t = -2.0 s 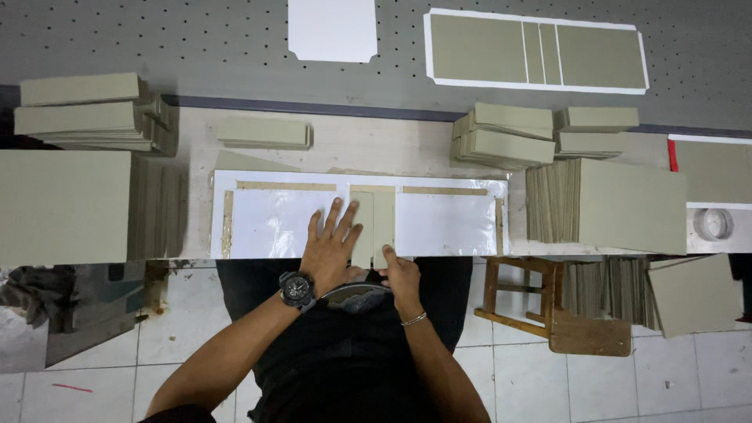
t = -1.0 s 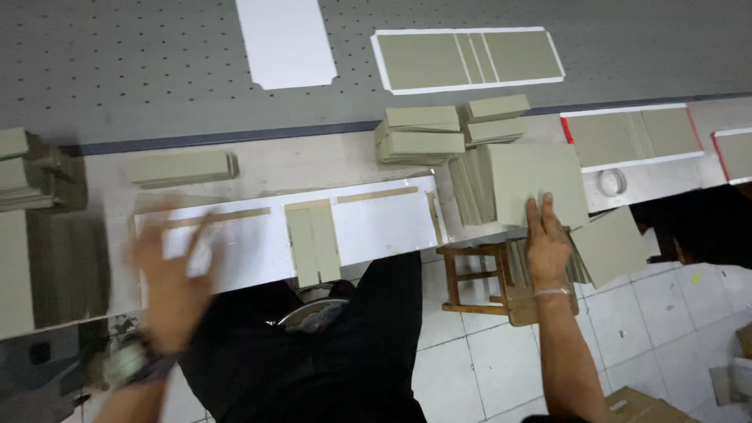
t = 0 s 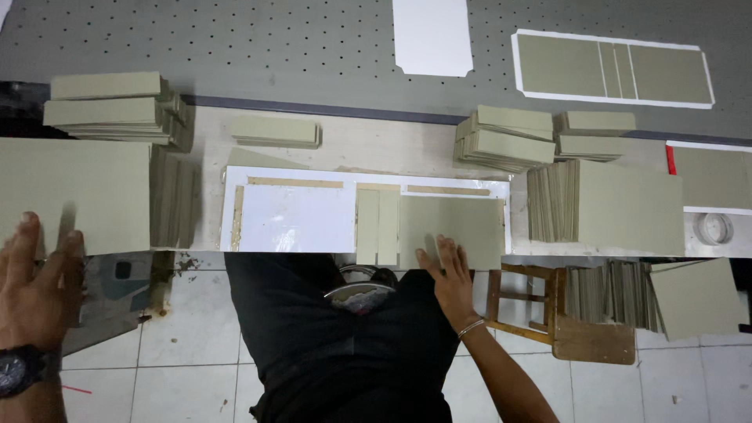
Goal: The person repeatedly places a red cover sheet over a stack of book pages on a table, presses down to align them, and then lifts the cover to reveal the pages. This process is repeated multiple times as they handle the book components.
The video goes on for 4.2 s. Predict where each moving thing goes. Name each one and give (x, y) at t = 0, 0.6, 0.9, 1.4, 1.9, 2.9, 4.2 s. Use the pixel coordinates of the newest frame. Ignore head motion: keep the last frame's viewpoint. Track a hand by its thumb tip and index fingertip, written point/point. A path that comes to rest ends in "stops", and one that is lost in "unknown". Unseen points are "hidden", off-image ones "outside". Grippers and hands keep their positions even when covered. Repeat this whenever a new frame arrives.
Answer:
large grey cardboard panel: (73, 196) (234, 230) (276, 229) (285, 224) (292, 221) stops
left hand: (76, 249)/(74, 242) (256, 275)/(267, 270) (292, 266)/(305, 256) (305, 265)/(315, 254) (307, 258)/(315, 248) (333, 205)/(329, 178) (322, 193)/(314, 172)
right hand: (443, 264)/(420, 251) (409, 257)/(405, 232) (342, 245)/(348, 215) (336, 249)/(346, 216) (337, 244)/(348, 212) (410, 224)/(421, 201) (358, 238)/(364, 203)

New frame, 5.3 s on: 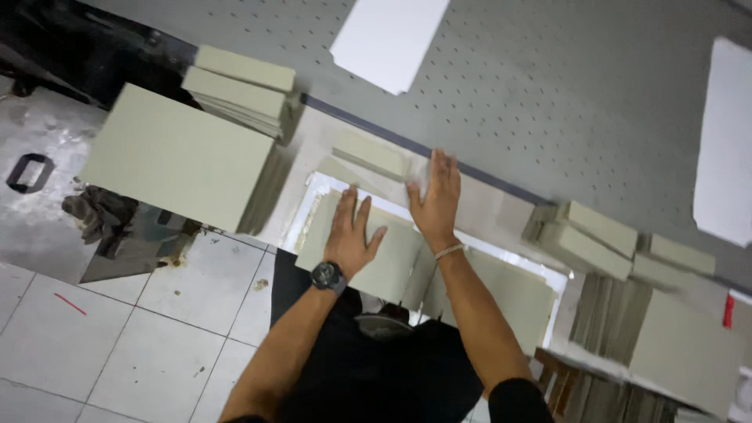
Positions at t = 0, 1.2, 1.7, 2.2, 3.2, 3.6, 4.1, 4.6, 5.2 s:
red cover sheet with white back: (389, 38) (480, 33) (609, 155) (455, 296) (435, 283) (430, 275) stops
left hand: (387, 229)/(369, 198) (381, 229)/(366, 201) (420, 186)/(390, 167) (324, 223)/(328, 206) (321, 214)/(331, 196) (309, 213)/(319, 193) (313, 213)/(320, 193) (327, 212)/(326, 193) (340, 222)/(328, 197)
right hand: (408, 183)/(434, 151) (532, 27)/outside unknown

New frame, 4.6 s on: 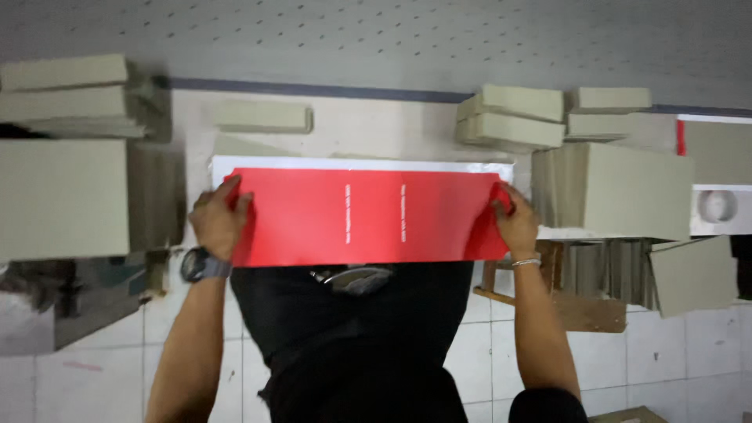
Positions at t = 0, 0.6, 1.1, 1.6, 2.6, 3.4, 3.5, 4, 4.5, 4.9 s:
red cover sheet with white back: (374, 216) (370, 213) (370, 213) (370, 213) (369, 213) (325, 32) stops
narrow grey cardboard spine strip: hidden hidden hidden hidden hidden hidden hidden (251, 118) (298, 131) (356, 222)
narrow grey cardboard spine strip: hidden hidden hidden hidden hidden hidden hidden hidden (302, 136) (380, 218)
left hand: (246, 194)/(235, 176) (255, 200)/(233, 180) (257, 199)/(233, 178) (255, 198)/(230, 177) (259, 259)/(261, 229) outside (180, 41)/(155, 14) (235, 206)/(231, 192) (297, 185)/(304, 177) (345, 233)/(347, 235)
right hand: (494, 200)/(498, 184) (266, 224)/(281, 184) (449, 202)/(478, 178) (328, 209)/(353, 175) (480, 249)/(473, 229) outside (441, 40)/(448, 18) (290, 131)/(287, 105) (317, 177)/(332, 155) (384, 243)/(386, 251)

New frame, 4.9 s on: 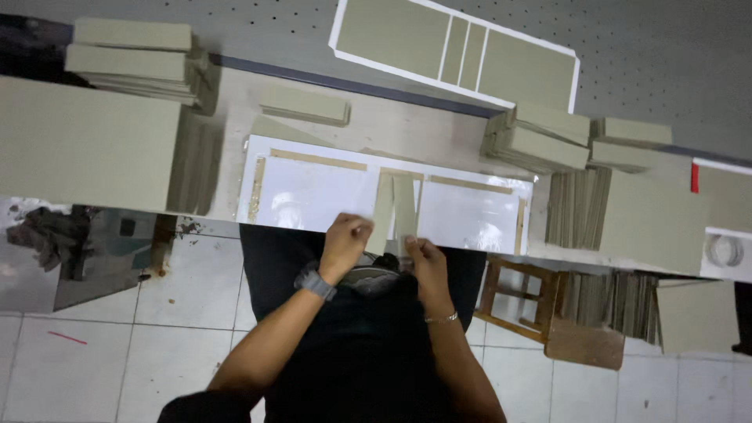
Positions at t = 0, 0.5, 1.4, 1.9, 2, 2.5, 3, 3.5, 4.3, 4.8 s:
large grey cardboard panel: (654, 221) (654, 221) (654, 221) (654, 221) (654, 221) (650, 236) (481, 228) (474, 222) stops
large grey cardboard panel: (86, 146) (86, 146) (86, 146) (86, 146) (86, 146) (86, 146) (86, 146) (85, 145) (310, 205) (316, 200)
left hand: (371, 223)/(370, 225) (383, 228)/(368, 218) (394, 229)/(392, 181) (388, 224)/(385, 173) (384, 216)/(380, 168) (345, 200)/(341, 165) (78, 226)/(64, 163) (89, 203)/(87, 206) (309, 239)/(331, 226) (315, 240)/(338, 230)
right hand: (405, 238)/(405, 247) (404, 249)/(402, 261) (403, 207)/(414, 182) (564, 232)/(611, 215) (619, 254)/(671, 234) (640, 273)/(639, 249) (468, 253)/(458, 238) (460, 250)/(446, 235) (412, 237)/(420, 210) (357, 219)/(372, 188)

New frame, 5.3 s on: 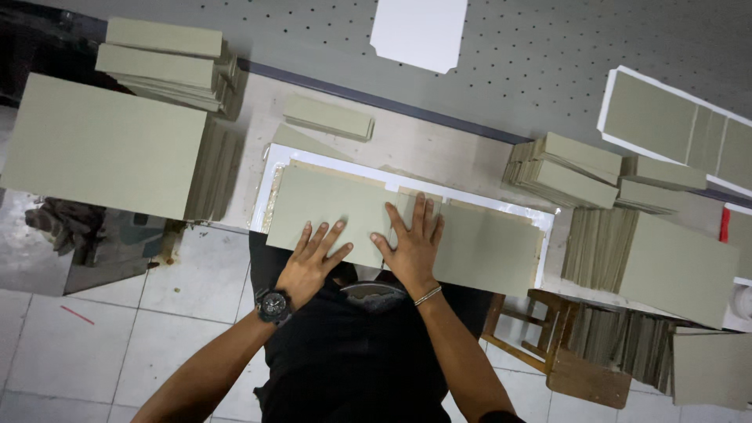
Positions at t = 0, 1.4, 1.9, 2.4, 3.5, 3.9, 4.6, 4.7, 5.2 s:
red cover sheet with white back: (419, 32) (462, 6) (585, 143) (461, 264) (409, 242) (404, 239) (403, 239) (402, 239) (410, 235)
large grey cardboard panel: (330, 216) (311, 219) stops
left hand: (331, 255)/(352, 244) (373, 204)/(377, 201) (413, 170)/(375, 160) (302, 195)/(282, 188) (283, 171)/(265, 165) (279, 172)/(264, 165) (280, 172)/(259, 165) (279, 172)/(260, 169) (305, 175)/(285, 150)
right hand: (371, 236)/(388, 204) (516, 21)/outside unknown

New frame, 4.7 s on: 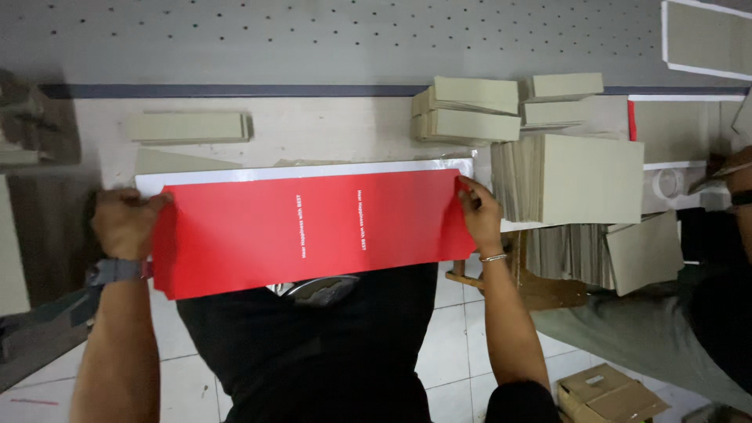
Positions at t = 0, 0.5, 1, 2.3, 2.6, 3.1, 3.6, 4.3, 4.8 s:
red cover sheet with white back: (330, 224) (332, 221) (335, 222) (335, 222) (331, 221) (322, 224) (340, 19) stops
narrow grey cardboard spine strip: hidden hidden hidden hidden (186, 128) (186, 128) (186, 128) (190, 124) (295, 200)
left hand: (168, 195)/(145, 198) (189, 194)/(148, 174) (238, 215)/(217, 181) (237, 219)/(210, 182) (252, 287)/(238, 242) (142, 245)/(150, 229) outside (184, 136)/(181, 108) (294, 208)/(298, 201)
right hand: (462, 193)/(460, 177) (410, 180)/(435, 166) (270, 219)/(286, 182) (298, 221)/(315, 179) (413, 269)/(433, 225) (504, 215)/(508, 210) outside (402, 187)/(404, 168) (329, 239)/(328, 225)

